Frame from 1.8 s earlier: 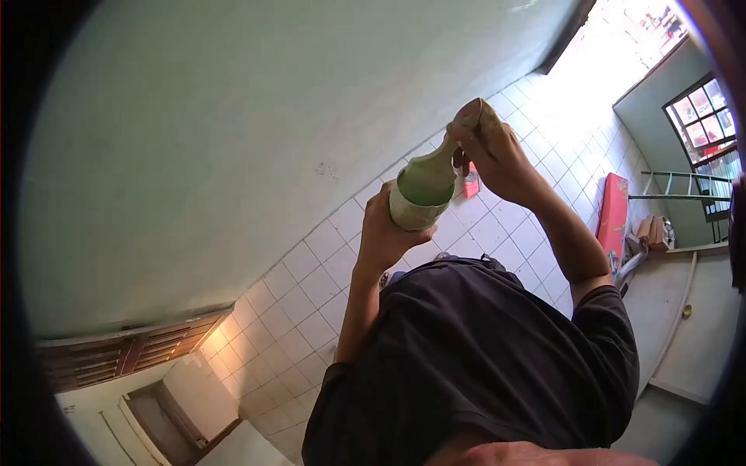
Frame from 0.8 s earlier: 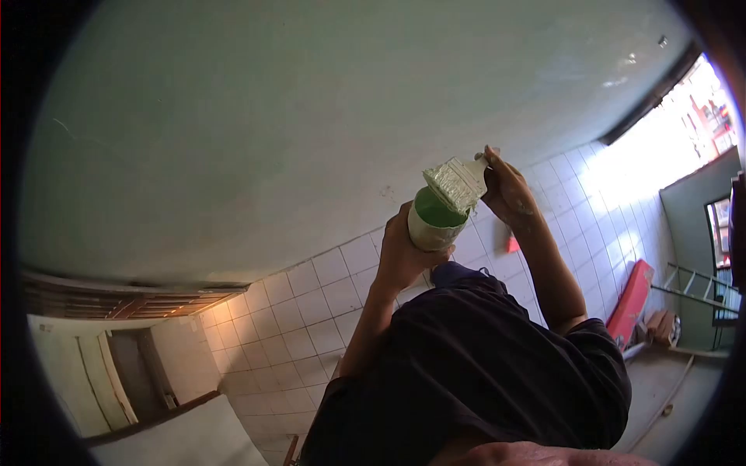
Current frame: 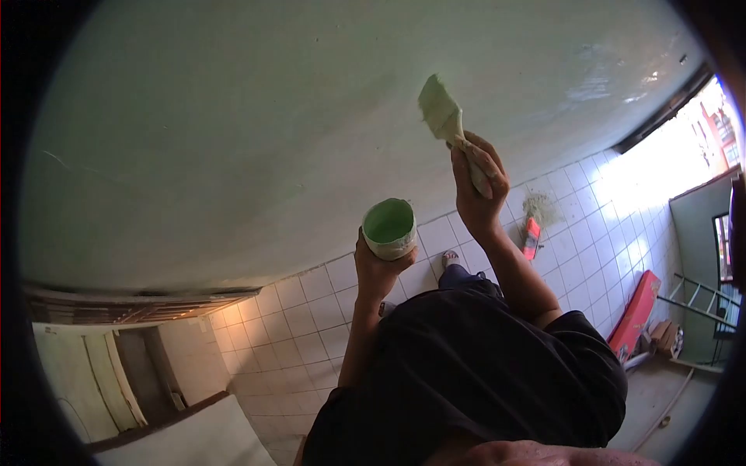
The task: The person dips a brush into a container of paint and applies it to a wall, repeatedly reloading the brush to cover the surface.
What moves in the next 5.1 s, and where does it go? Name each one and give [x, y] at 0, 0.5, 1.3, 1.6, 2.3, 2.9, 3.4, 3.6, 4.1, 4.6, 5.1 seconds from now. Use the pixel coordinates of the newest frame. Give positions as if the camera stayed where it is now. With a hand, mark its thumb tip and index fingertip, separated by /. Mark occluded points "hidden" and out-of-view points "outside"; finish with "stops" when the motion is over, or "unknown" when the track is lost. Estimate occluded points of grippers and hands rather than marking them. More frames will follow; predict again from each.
paint-covered flat brush: [452, 128] [338, 148] [516, 103] [355, 121] [459, 95] [288, 138] [434, 92] [533, 91] [242, 181] [470, 72] [377, 132]
white plastic paint container: [389, 228] [320, 267] [335, 248] [323, 258] [323, 260] [321, 265] [330, 266] [332, 266] [335, 275] [342, 267] [340, 266]
left hand: [418, 251]/[386, 223] [346, 286]/[317, 260] [363, 264]/[339, 240] [352, 271]/[324, 250] [351, 276]/[323, 252] [349, 280]/[321, 257] [356, 280]/[328, 258] [359, 281]/[331, 257] [364, 288]/[336, 260] [367, 285]/[348, 257] [365, 284]/[343, 252]
right hand: [457, 152]/[459, 140] [335, 182]/[330, 168] [515, 119]/[518, 113] [349, 157]/[344, 149] [472, 110]/[470, 103] [290, 177]/[277, 169] [448, 110]/[448, 107] [534, 100]/[535, 94] [254, 207]/[242, 204] [480, 88]/[482, 80] [371, 163]/[366, 160]

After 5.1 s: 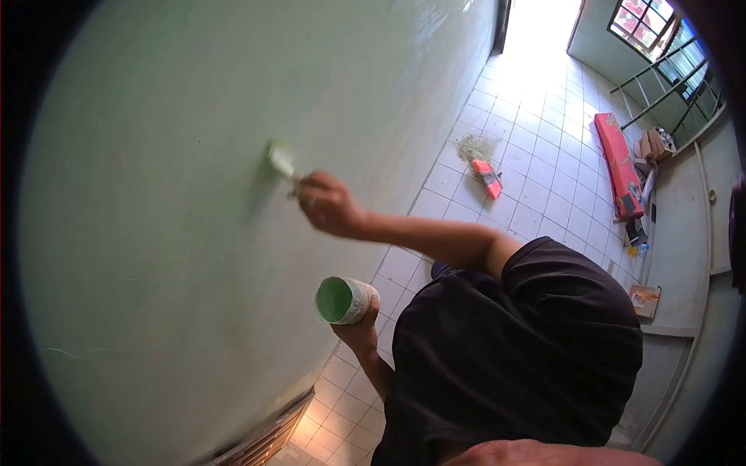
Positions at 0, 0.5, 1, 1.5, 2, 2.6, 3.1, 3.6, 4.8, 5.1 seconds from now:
paint-covered flat brush: [290, 174] [284, 180] [355, 95] [261, 257] [345, 104] [258, 222] [386, 64] [296, 177] [358, 239] [385, 325]
white plastic paint container: [345, 301] [340, 311] [350, 299] [352, 302] [349, 305] [354, 301] [355, 303] [359, 289] [375, 332] [384, 361]
left hand: [374, 299]/[339, 288] [371, 306]/[334, 297] [381, 300]/[344, 284] [377, 306]/[345, 291] [378, 302]/[348, 295] [383, 295]/[352, 291] [382, 296]/[353, 292] [388, 285]/[359, 280] [394, 332]/[369, 329] [398, 365]/[375, 360]
right hand: [303, 199]/[298, 199] [304, 188]/[301, 183] [363, 108]/[361, 105] [280, 270]/[271, 270] [357, 113]/[355, 109] [282, 237]/[277, 237] [386, 72]/[383, 69] [320, 190]/[319, 187] [374, 225]/[369, 219] [396, 307]/[392, 304]

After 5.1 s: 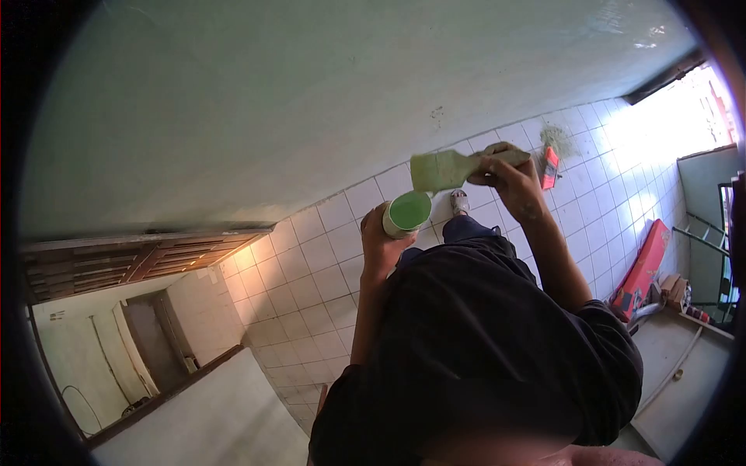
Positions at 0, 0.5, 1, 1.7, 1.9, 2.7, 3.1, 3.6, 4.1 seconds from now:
paint-covered flat brush: [462, 168] [433, 195] [423, 182] [411, 191] [408, 191] [418, 169] [414, 168] [415, 165] [424, 171]
white plastic paint container: [407, 214] [405, 210] [405, 191] [405, 191] [404, 191] [411, 189] [408, 184] [411, 187] [416, 195]
left hand: [414, 229]/[401, 207] [413, 228]/[396, 199] [413, 200]/[392, 172] [418, 196]/[396, 166] [418, 195]/[395, 167] [424, 206]/[404, 176] [423, 203]/[403, 174] [425, 208]/[403, 174] [428, 218]/[407, 182]
right hand: [489, 158]/[483, 154] [443, 187]/[450, 190] [429, 188]/[433, 173] [422, 198]/[417, 185] [422, 202]/[417, 187] [439, 177]/[434, 161] [434, 179]/[430, 164] [436, 169]/[436, 157] [443, 158]/[444, 148]

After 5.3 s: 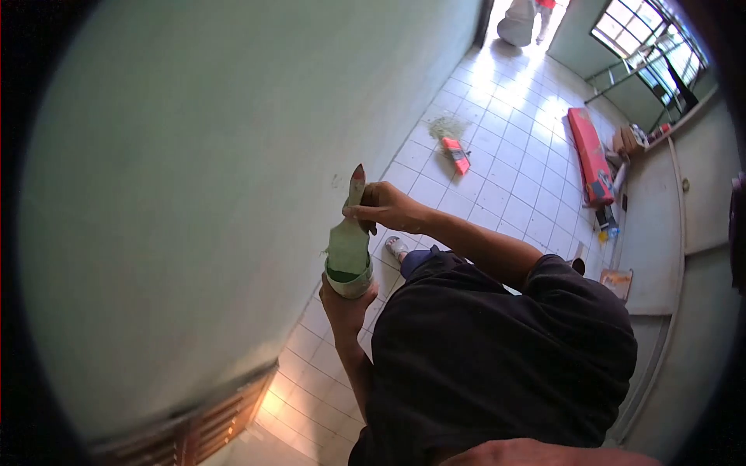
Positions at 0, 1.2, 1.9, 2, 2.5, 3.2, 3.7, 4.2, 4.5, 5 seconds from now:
paint-covered flat brush: [351, 228] [352, 157] [342, 123] [334, 120] [275, 132] [333, 80] [245, 174] [329, 57] [267, 123] [287, 105]
white plastic paint container: [349, 276] [341, 207] [331, 184] [323, 191] [280, 244] [278, 246] [278, 256] stops
left hand: [376, 287]/[335, 259] [368, 212]/[332, 195] [356, 192]/[327, 181] [351, 198]/[320, 188] [308, 244]/[282, 239] [303, 243]/[285, 239] [304, 254]/[279, 248] [308, 249]/[286, 245] stops
right hand: [346, 212]/[350, 218] [364, 140]/[358, 147] [358, 114]/[351, 120] [349, 112]/[342, 116] [281, 150]/[277, 137] [334, 87]/[333, 82] [257, 186]/[247, 177] [330, 63]/[330, 58] [273, 150]/[266, 135] [296, 110]/[293, 105]

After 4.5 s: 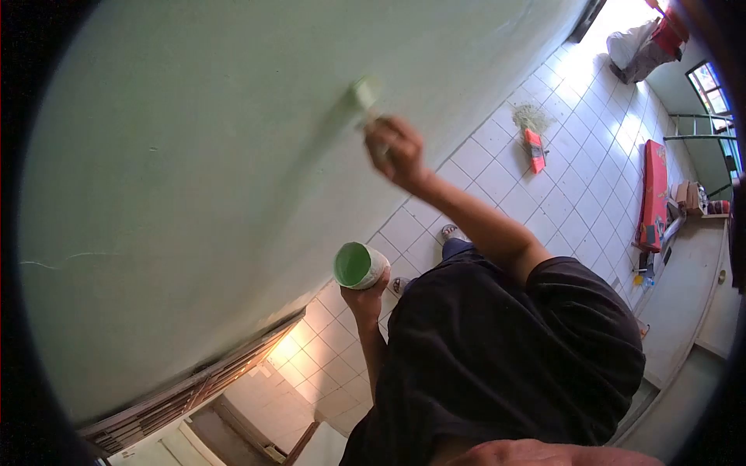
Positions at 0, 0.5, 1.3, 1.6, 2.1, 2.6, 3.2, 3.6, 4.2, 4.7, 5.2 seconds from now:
paint-covered flat brush: [369, 112] [401, 93] [350, 173] [439, 95] [358, 184] [452, 80] [337, 147] [337, 133] [357, 81] [220, 181] [210, 223]
white plastic paint container: [360, 266] [360, 265] [337, 285] [349, 279] [350, 277] [348, 278] [337, 281] [330, 293] [334, 287] [338, 282] [342, 282]
left hand: [389, 271]/[362, 258] [387, 271]/[364, 258] [367, 286]/[339, 273] [378, 282]/[351, 268] [382, 279]/[355, 265] [375, 280]/[352, 268] [362, 289]/[338, 273] [353, 302]/[330, 285] [358, 303]/[334, 277] [362, 299]/[336, 272] [364, 301]/[340, 273]
right hand: [371, 147]/[367, 130] [412, 103]/[409, 97] [367, 191]/[358, 184] [446, 104]/[445, 98] [369, 201]/[359, 197] [448, 89]/[447, 84] [350, 161]/[346, 157] [342, 154]/[340, 153] [355, 86]/[351, 83] [233, 186]/[229, 187] [233, 254]/[214, 257]

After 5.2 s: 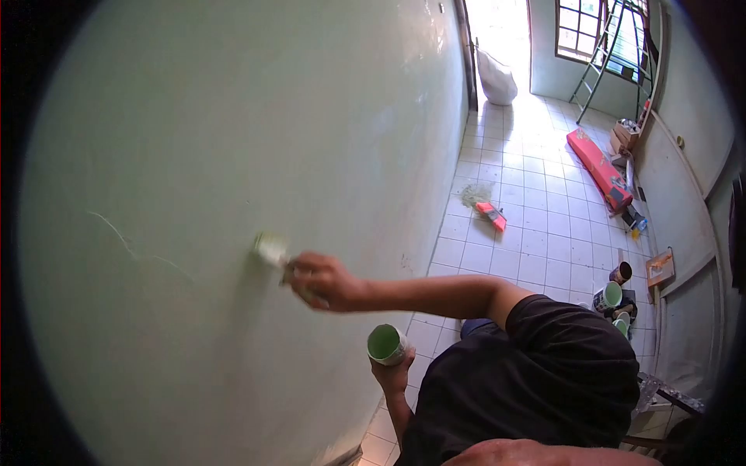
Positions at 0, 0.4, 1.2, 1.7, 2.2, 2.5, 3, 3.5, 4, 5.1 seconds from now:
paint-covered flat brush: [284, 260] [336, 190] [429, 239] [476, 216] [496, 228] [517, 250] [545, 258] [556, 211] [559, 175] [557, 208]
white plastic paint container: [388, 346] [386, 348] [420, 308] [468, 257] [487, 264] [503, 272] [530, 275] [543, 232] [545, 214] [544, 240]
left hand: [413, 352]/[383, 340] [412, 352]/[382, 343] [443, 308]/[413, 304] [481, 264]/[457, 246] [504, 268]/[476, 253] [521, 275]/[491, 262] [548, 281]/[522, 264] [559, 241]/[535, 221] [562, 217]/[536, 210] [562, 246]/[534, 237]
right hand: [301, 289]/[288, 286] [343, 193]/[341, 190] [438, 239]/[428, 236] [489, 214]/[483, 214] [503, 230]/[500, 225] [525, 249]/[523, 243] [555, 257]/[555, 252] [565, 212]/[565, 207] [567, 177]/[562, 170] [561, 202]/[559, 197]

